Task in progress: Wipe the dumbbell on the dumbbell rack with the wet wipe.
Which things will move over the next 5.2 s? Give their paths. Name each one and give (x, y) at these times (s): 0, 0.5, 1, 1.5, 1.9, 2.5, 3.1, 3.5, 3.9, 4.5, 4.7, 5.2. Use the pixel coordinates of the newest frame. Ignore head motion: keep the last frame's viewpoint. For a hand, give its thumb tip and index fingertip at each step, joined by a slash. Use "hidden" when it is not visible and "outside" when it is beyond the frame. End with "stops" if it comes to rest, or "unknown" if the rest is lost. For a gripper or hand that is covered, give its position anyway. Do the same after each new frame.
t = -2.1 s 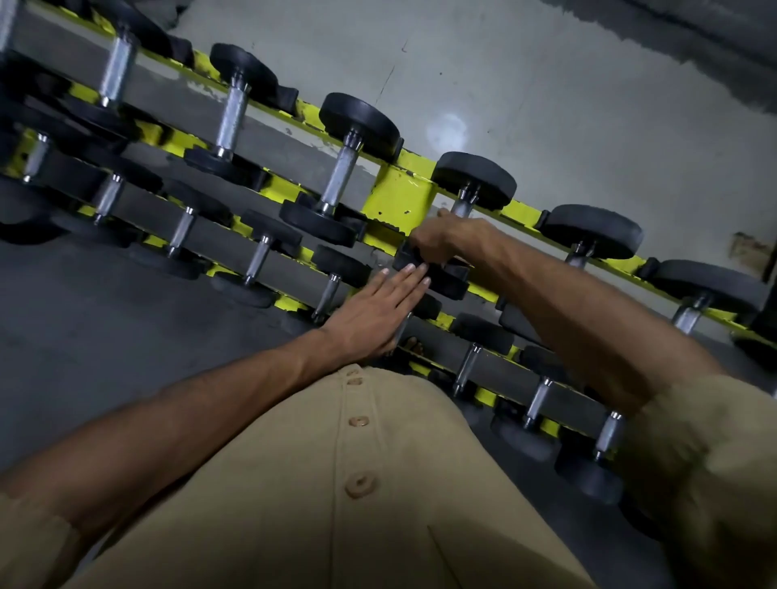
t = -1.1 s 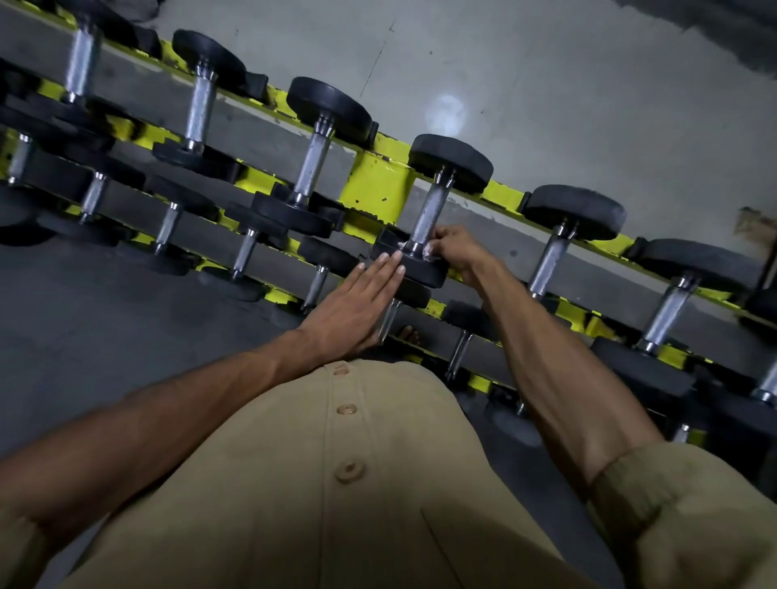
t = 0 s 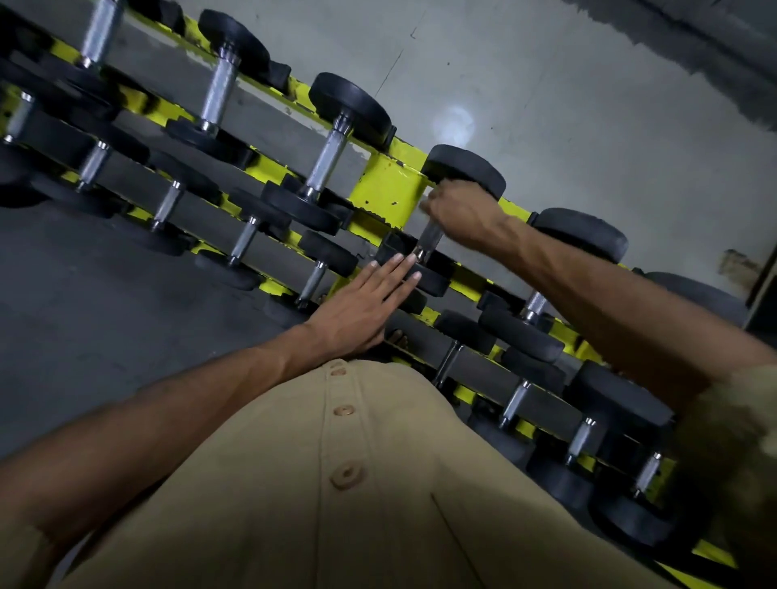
white wet wipe: (427, 198) (450, 186) (462, 208) (423, 241) (435, 220) hidden hidden (411, 238) (442, 234) (454, 222) (438, 230) (437, 242)
right hand: (441, 219)/(438, 217) (448, 238)/(443, 196) (459, 214)/(456, 209) (436, 252)/(421, 244) (441, 233)/(444, 208) (414, 247)/(416, 240) (414, 247)/(425, 243) (436, 259)/(414, 241) (449, 248)/(447, 238) (456, 227)/(457, 216) (435, 235)/(424, 240) (439, 246)/(436, 246)

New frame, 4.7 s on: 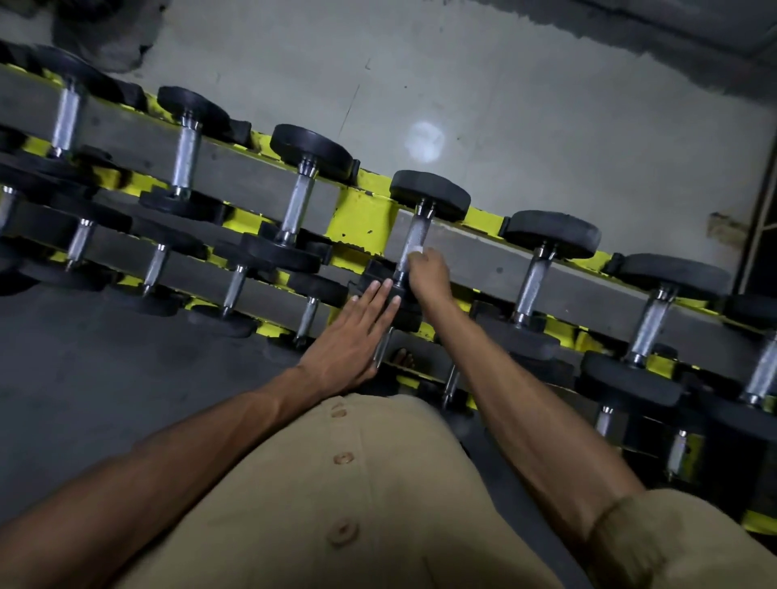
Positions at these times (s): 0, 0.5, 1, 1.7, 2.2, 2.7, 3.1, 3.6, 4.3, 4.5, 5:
white wet wipe: (415, 251) (417, 263) hidden hidden (418, 250) (397, 266) (397, 268) (406, 263) (419, 256) (438, 229) (429, 241)
right hand: (414, 256)/(403, 263) (419, 266)/(416, 266) (426, 248)/(413, 231) (405, 247)/(412, 245) (413, 258)/(419, 256) (420, 280)/(409, 277) (402, 272)/(405, 276) (393, 271)/(393, 271) (415, 267)/(420, 263) (432, 235)/(424, 240) (434, 253)/(428, 239)

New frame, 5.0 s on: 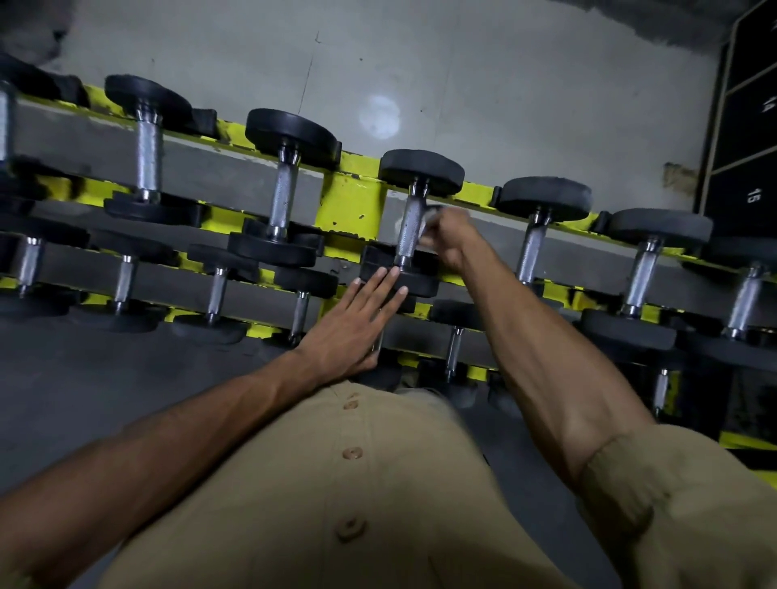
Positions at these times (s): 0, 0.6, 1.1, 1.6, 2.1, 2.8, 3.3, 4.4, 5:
white wet wipe: (426, 220) (416, 206) (415, 225) (415, 243) (414, 261) (457, 255) (519, 273) (530, 280) (540, 284)
left hand: (378, 351)/(397, 282) (379, 351)/(398, 282) (382, 352)/(398, 283) (379, 351)/(399, 283) (379, 348)/(399, 283) (440, 354)/(456, 289) (528, 371)/(539, 310) stops
right hand: (433, 231)/(425, 217) (435, 228)/(424, 196) (384, 225)/(387, 229) (392, 255)/(392, 255) (421, 262)/(415, 267) (467, 259)/(457, 251) (536, 296)/(509, 288) (534, 285)/(535, 279) (536, 293)/(534, 282)

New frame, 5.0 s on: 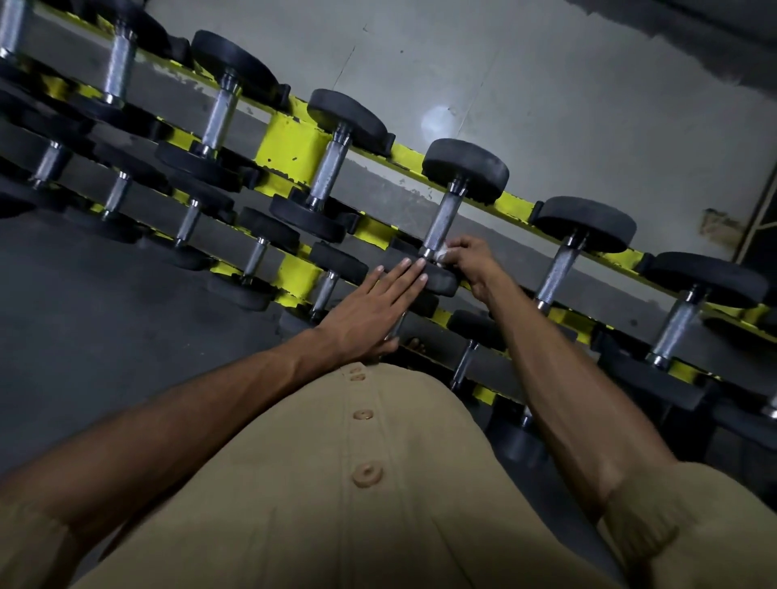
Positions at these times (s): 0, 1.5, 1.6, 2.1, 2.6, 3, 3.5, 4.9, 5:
white wet wipe: (443, 254) (425, 219) (438, 189) (456, 213) (450, 208) (433, 203) hidden hidden (452, 227)
right hand: (438, 263)/(437, 250) (433, 235)/(429, 227) (445, 218)/(440, 208) (451, 230)/(459, 200) (450, 218)/(447, 202) (439, 232)/(431, 204) (424, 231)/(431, 229) (458, 205)/(452, 201) (449, 233)/(439, 235)

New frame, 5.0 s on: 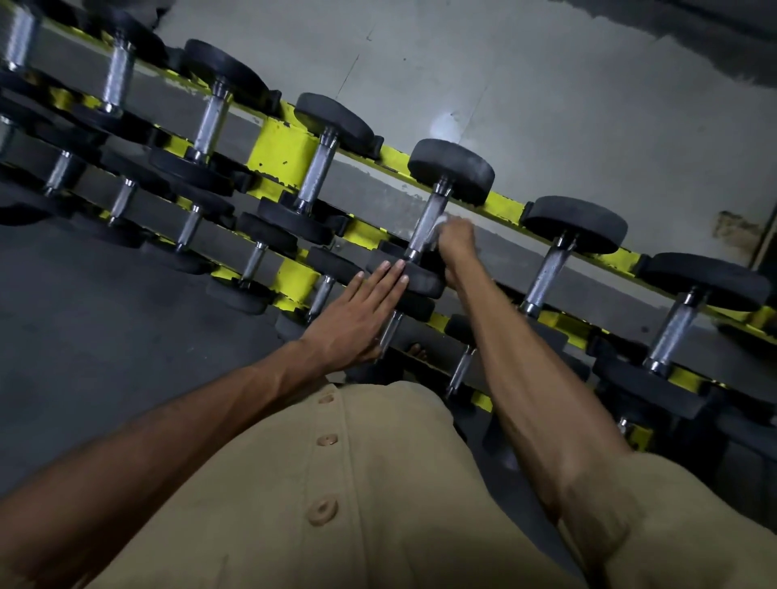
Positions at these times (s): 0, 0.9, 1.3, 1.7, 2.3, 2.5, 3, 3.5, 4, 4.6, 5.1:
white wet wipe: (438, 228) (437, 208) (420, 201) (411, 214) (397, 235) (408, 209) (418, 229) (443, 219) (428, 246) (394, 249) (387, 246)
left hand: (384, 342)/(398, 272) (379, 345)/(399, 273) (373, 337)/(398, 274) (376, 339)/(398, 272) (370, 336)/(396, 273) (370, 338)/(396, 274) (370, 339)/(396, 274) (369, 333)/(395, 273) (391, 341)/(400, 276) (398, 349)/(398, 278) (392, 345)/(398, 277)
right hand: (435, 235)/(425, 237) (441, 221)/(439, 204) (437, 226)/(424, 205) (413, 224)/(421, 224) (409, 237)/(412, 240) (421, 223)/(415, 216) (429, 245)/(421, 230) (446, 224)/(440, 210) (425, 256)/(422, 260) (410, 246)/(406, 252) (385, 248)/(400, 246)

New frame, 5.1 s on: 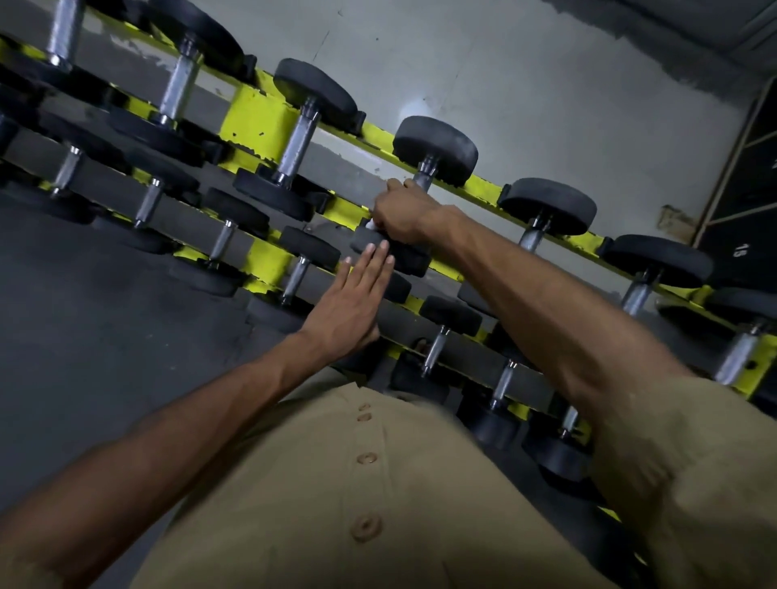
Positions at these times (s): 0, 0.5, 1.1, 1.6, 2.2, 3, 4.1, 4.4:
white wet wipe: (371, 223) (468, 216) (517, 251) (511, 288) (508, 279) hidden (514, 267) (531, 240)
left hand: (377, 322)/(385, 253) (427, 336)/(447, 277) (492, 364)/(516, 305) (491, 363)/(515, 305) (485, 362)/(515, 306) (482, 361)/(513, 304) (473, 350)/(511, 305) (473, 345)/(511, 307)
right hand: (370, 225)/(384, 224) (475, 228)/(484, 239) (541, 252)/(521, 244) (520, 296)/(514, 294) (527, 298)/(505, 281) (511, 293)/(498, 290) (530, 282)/(514, 254) (543, 253)/(543, 234)

